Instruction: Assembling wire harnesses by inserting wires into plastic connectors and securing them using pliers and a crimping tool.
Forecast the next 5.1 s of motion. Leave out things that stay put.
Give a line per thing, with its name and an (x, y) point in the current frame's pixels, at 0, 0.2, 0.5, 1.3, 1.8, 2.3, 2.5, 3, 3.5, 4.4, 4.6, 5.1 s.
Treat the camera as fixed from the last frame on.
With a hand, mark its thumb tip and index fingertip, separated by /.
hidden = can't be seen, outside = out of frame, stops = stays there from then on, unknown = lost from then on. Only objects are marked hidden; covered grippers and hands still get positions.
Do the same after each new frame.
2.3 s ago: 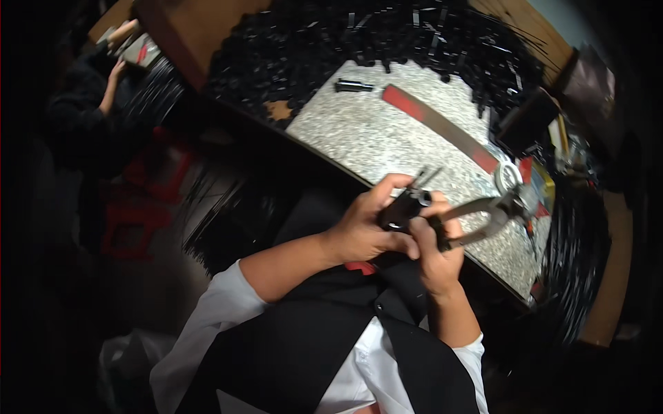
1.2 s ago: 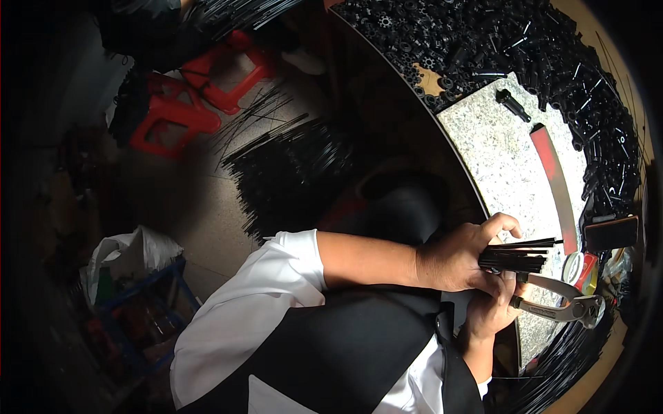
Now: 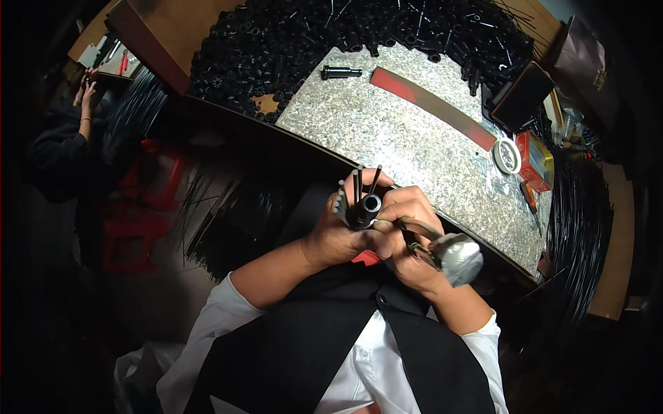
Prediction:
green-handled pincer pliers: (430, 246) (400, 203) (410, 212) (418, 234) (420, 231) (436, 238) (438, 245) (432, 214) (479, 195) stops
bundle of black umbrella ribs: (359, 207) (347, 205) (315, 191) (343, 197) (343, 196) (329, 192) (337, 204) (303, 164) (308, 160) (505, 235) (428, 197) (403, 205)
left hand: (392, 246)/(386, 183) (378, 265)/(386, 183) (344, 248)/(365, 178) (381, 257)/(390, 199) (393, 251)/(383, 198) (378, 248)/(378, 197) (389, 253)/(381, 216) (313, 191)/(363, 165) (191, 119)/(263, 109) (393, 224)/(403, 270) (417, 202)/(407, 164) (447, 140)/(444, 83)
right hand: (380, 224)/(384, 217) (371, 229)/(385, 216) (415, 248)/(420, 201) (438, 242)/(434, 203) (442, 240)/(436, 200) (448, 246)/(438, 208) (454, 258)/(436, 221) (430, 247)/(436, 193) (384, 273)/(376, 252) (520, 225)/(503, 229) (394, 224)/(407, 230) (370, 246)/(374, 233)

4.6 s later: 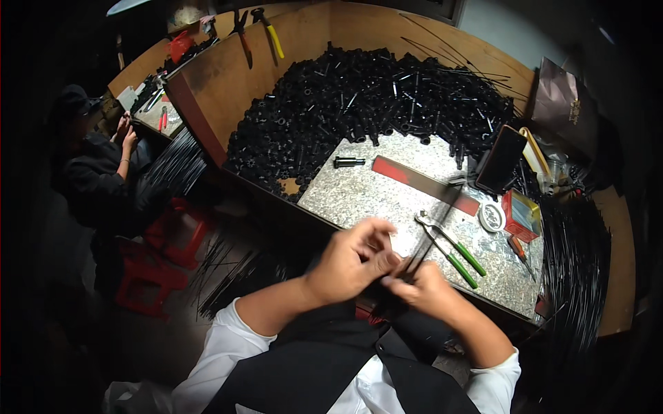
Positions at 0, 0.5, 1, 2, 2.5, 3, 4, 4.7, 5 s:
bundle of black umbrella ribs: (416, 259) (390, 262) (412, 239) (419, 218) (417, 222) (419, 222) (414, 232) (412, 227) (414, 226)
black plastic notched hub: hidden hidden hidden hidden (349, 144) (417, 176) (424, 196) (419, 181) (423, 183)
left hand: (397, 257)/(394, 233) (404, 212)/(407, 175) (428, 208)/(429, 200) (253, 167)/(252, 161) (346, 150)/(350, 134) (409, 182)/(420, 162) (411, 192)/(421, 183) (408, 186)/(415, 172) (409, 188)/(418, 175)
right hand: (389, 281)/(401, 286) (371, 300)/(374, 291) (417, 235)/(424, 233) (425, 199)/(437, 207) (425, 203)/(423, 204) (425, 208)/(414, 197) (418, 214)/(404, 215) (414, 198)/(401, 202) (417, 197)/(402, 203)

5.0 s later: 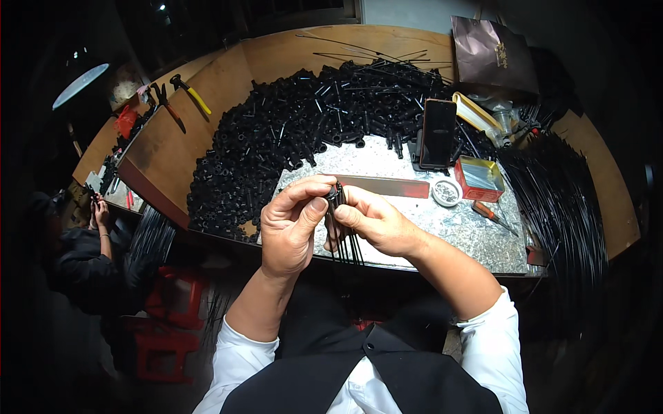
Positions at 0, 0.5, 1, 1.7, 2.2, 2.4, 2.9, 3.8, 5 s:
green-handled pincer pliers: (422, 239) (422, 239) (422, 239) (422, 239) (422, 239) (410, 232) (404, 223) (389, 248) (393, 309)
bundle of black umbrella ribs: (343, 233) (347, 239) (345, 239) (325, 251) (305, 245) (308, 243) (293, 248) hidden hidden
black plastic notched hub: (334, 191) (336, 199) (319, 188) (308, 216) (299, 233) (306, 235) (291, 241) (322, 259) (330, 278)
left hand: (323, 201)/(325, 187) (326, 204)/(337, 184) (322, 197)/(315, 170) (326, 228)/(322, 208) (314, 226)/(303, 221) (315, 230)/(307, 219) (311, 236)/(307, 239) (357, 266)/(334, 245) (358, 311)/(346, 285)
right hand: (338, 205)/(330, 215) (348, 222)/(331, 225) (328, 218)/(332, 218) (323, 231)/(339, 225) (367, 255)/(379, 236) (407, 246)/(420, 232) (412, 242)/(424, 238) (406, 245)/(410, 233) (406, 331)/(405, 322)

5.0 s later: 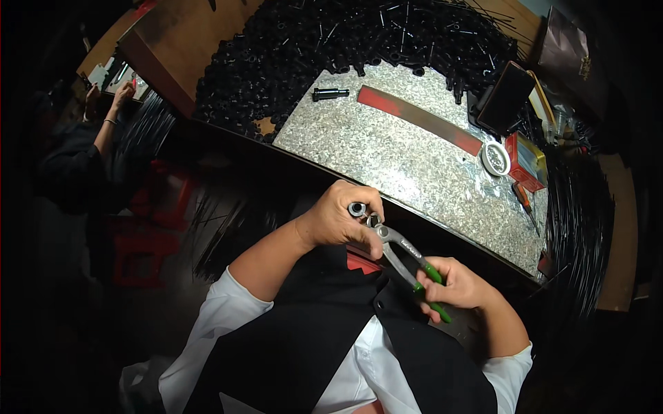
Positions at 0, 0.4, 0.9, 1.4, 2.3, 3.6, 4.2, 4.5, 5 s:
green-handled pincer pliers: (410, 264) (410, 234) (406, 229) (493, 153) (485, 138) (485, 171) (403, 206) (404, 207) (419, 199)
black plastic notched hub: (356, 209) (359, 207) (355, 204) (351, 210) (354, 210) (384, 231) (374, 222) (369, 217) (360, 210)
left hand: (380, 258)/(373, 223) (386, 257)/(380, 208) (387, 248)/(379, 195) (383, 261)/(375, 184) (386, 265)/(378, 185) (414, 284)/(417, 182) (383, 252)/(381, 185) (363, 245)/(372, 193) (387, 257)/(375, 168)
right hand: (421, 295)/(421, 283) (441, 259)/(429, 222) (418, 248)/(421, 232) (501, 169)/(504, 165) (495, 154)/(500, 149) (433, 186)/(427, 188) (371, 217)/(374, 201) (368, 222)/(374, 206) (380, 218)/(375, 203)

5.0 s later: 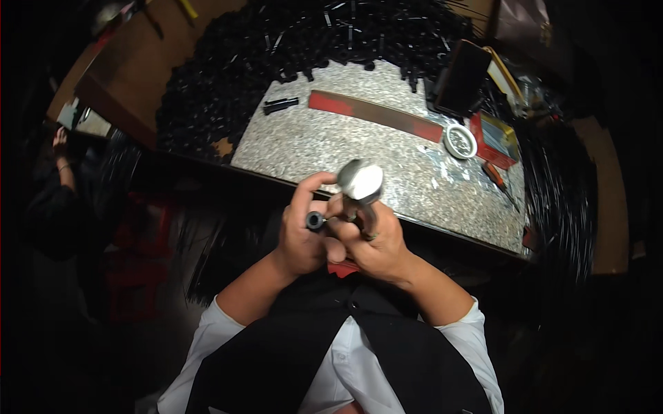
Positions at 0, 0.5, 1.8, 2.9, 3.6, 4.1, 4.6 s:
green-handled pincer pliers: (362, 205) (377, 216) (358, 231) (370, 239) (404, 218) (442, 189) (442, 189)
black plastic notched hub: (315, 220) (311, 221) (289, 210) (290, 219) (266, 197) hidden hidden
left hand: (348, 264)/(328, 174) (341, 259)/(334, 179) (333, 248)/(316, 180) (331, 267)/(319, 183) (307, 191)/(283, 150) unknown
right hand: (339, 225)/(331, 211) (338, 229)/(335, 219) (393, 253)/(368, 208) (408, 250)/(379, 216) (414, 248)/(412, 200) (520, 193)/(525, 181) (553, 233)/(575, 218)

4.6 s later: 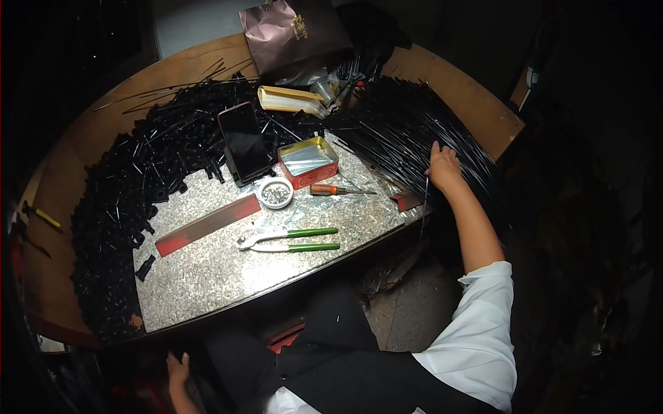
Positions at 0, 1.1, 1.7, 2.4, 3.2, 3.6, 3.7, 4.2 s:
bundle of black umbrella ribs: hidden (447, 142) (493, 127) (423, 68) (393, 54) (249, 87) (209, 124) (139, 217)
left hand: (183, 353)/(167, 348) (228, 346)/(211, 332) (240, 368)/(234, 367) (246, 374)/(237, 375) (250, 367)/(239, 364) (216, 278)/(148, 224) (210, 242)/(130, 190) (218, 235)/(157, 200)
right hand: (431, 172)/(439, 142) (445, 145)/(449, 145) (473, 117)/(472, 118) (447, 84)/(452, 88) (437, 86)/(436, 84) (334, 121)/(343, 116) (294, 147)/(303, 137) (202, 217)/(198, 205)

